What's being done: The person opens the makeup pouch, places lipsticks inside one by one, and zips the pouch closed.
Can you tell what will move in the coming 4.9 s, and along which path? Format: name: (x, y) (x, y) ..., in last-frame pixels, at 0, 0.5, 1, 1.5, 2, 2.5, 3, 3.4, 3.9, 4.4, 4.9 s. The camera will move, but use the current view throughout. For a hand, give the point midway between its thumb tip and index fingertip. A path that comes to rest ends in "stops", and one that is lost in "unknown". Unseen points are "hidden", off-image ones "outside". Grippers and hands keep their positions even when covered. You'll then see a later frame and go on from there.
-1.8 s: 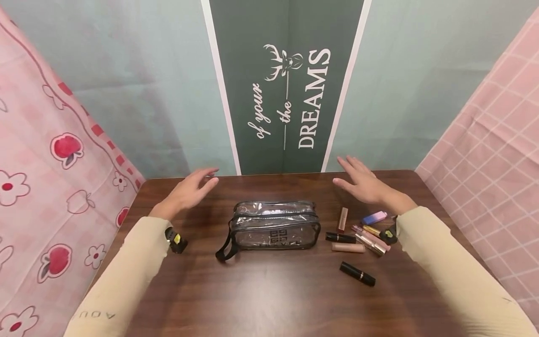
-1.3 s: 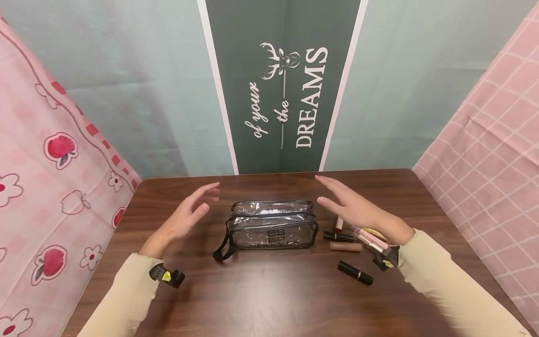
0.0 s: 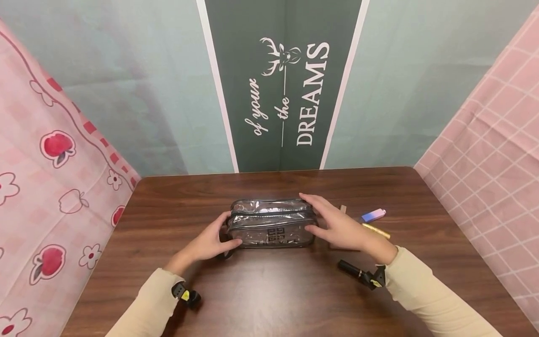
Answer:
left hand: (245, 229) (244, 230) (244, 228) (243, 222) (244, 221) (243, 216) (246, 213) (249, 211) (252, 210) (252, 211) (256, 213)
right hand: (308, 212) (308, 212) (308, 212) (311, 213) (315, 213) (312, 205) (286, 187) (263, 190) (248, 200) (253, 207) (257, 213)

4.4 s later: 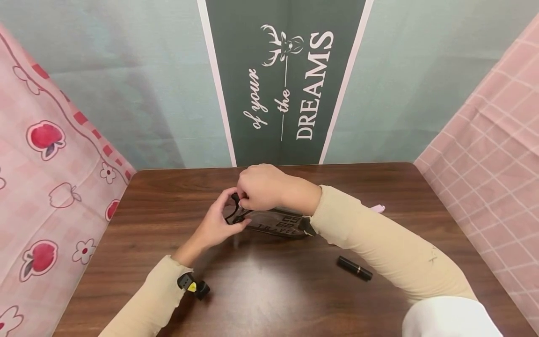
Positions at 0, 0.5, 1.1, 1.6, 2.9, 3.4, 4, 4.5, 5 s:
right hand: (252, 203) (257, 209) (258, 200) (252, 196) (257, 187) (263, 187) (258, 189) (252, 200) (254, 202)

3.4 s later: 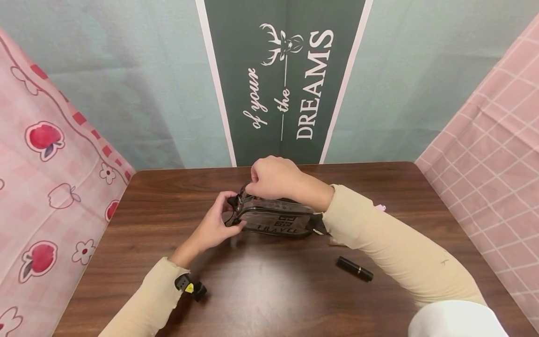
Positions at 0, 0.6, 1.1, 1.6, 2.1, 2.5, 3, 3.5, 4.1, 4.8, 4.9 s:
right hand: (262, 188) (257, 190) (252, 201) (254, 203) (258, 202) (260, 202) (262, 202) (258, 203) (255, 209) stops

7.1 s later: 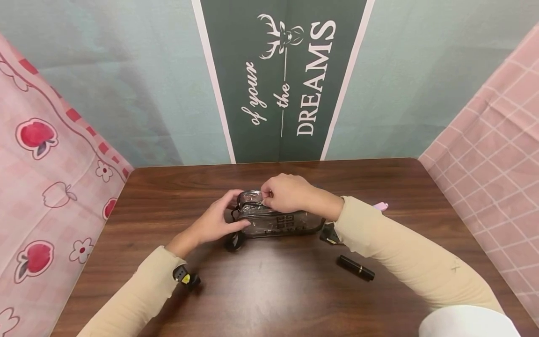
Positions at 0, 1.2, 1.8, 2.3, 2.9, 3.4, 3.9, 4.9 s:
left hand: (252, 209) (246, 206) (251, 202) (255, 197) stops
right hand: (273, 205) (294, 197) (295, 198) (296, 200) (294, 199) (297, 198) (305, 197) (331, 198)

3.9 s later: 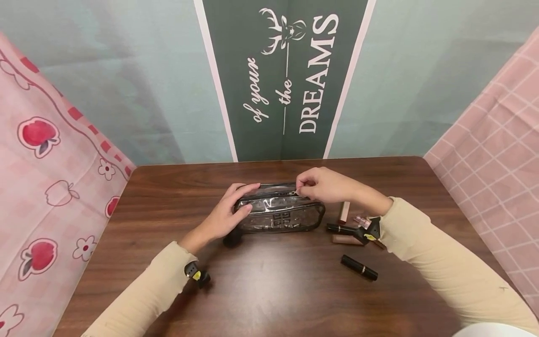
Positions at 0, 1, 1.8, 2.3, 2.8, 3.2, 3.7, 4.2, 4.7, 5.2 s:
right hand: (308, 195) (334, 196) (339, 200) (342, 201) (341, 208) (336, 212) (336, 209) (342, 200) (362, 199) (382, 202)

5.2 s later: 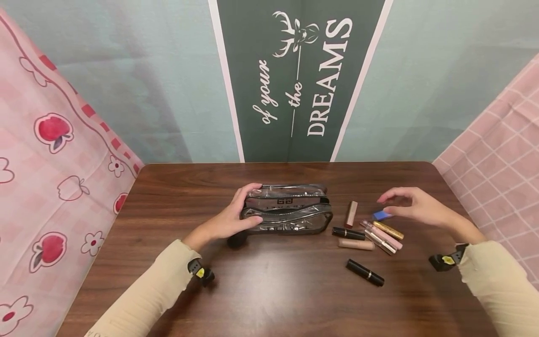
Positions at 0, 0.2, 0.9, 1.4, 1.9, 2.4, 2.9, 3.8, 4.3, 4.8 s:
blue and pink gradient lipstick: (384, 214) (384, 214) (384, 214) (387, 213) (386, 214) (387, 212) (391, 208) (394, 196) (390, 188) (376, 185)
right hand: (391, 208) (396, 207) (399, 213) (398, 216) (399, 216) (400, 215) (404, 211) (407, 200) (402, 193) (389, 189)

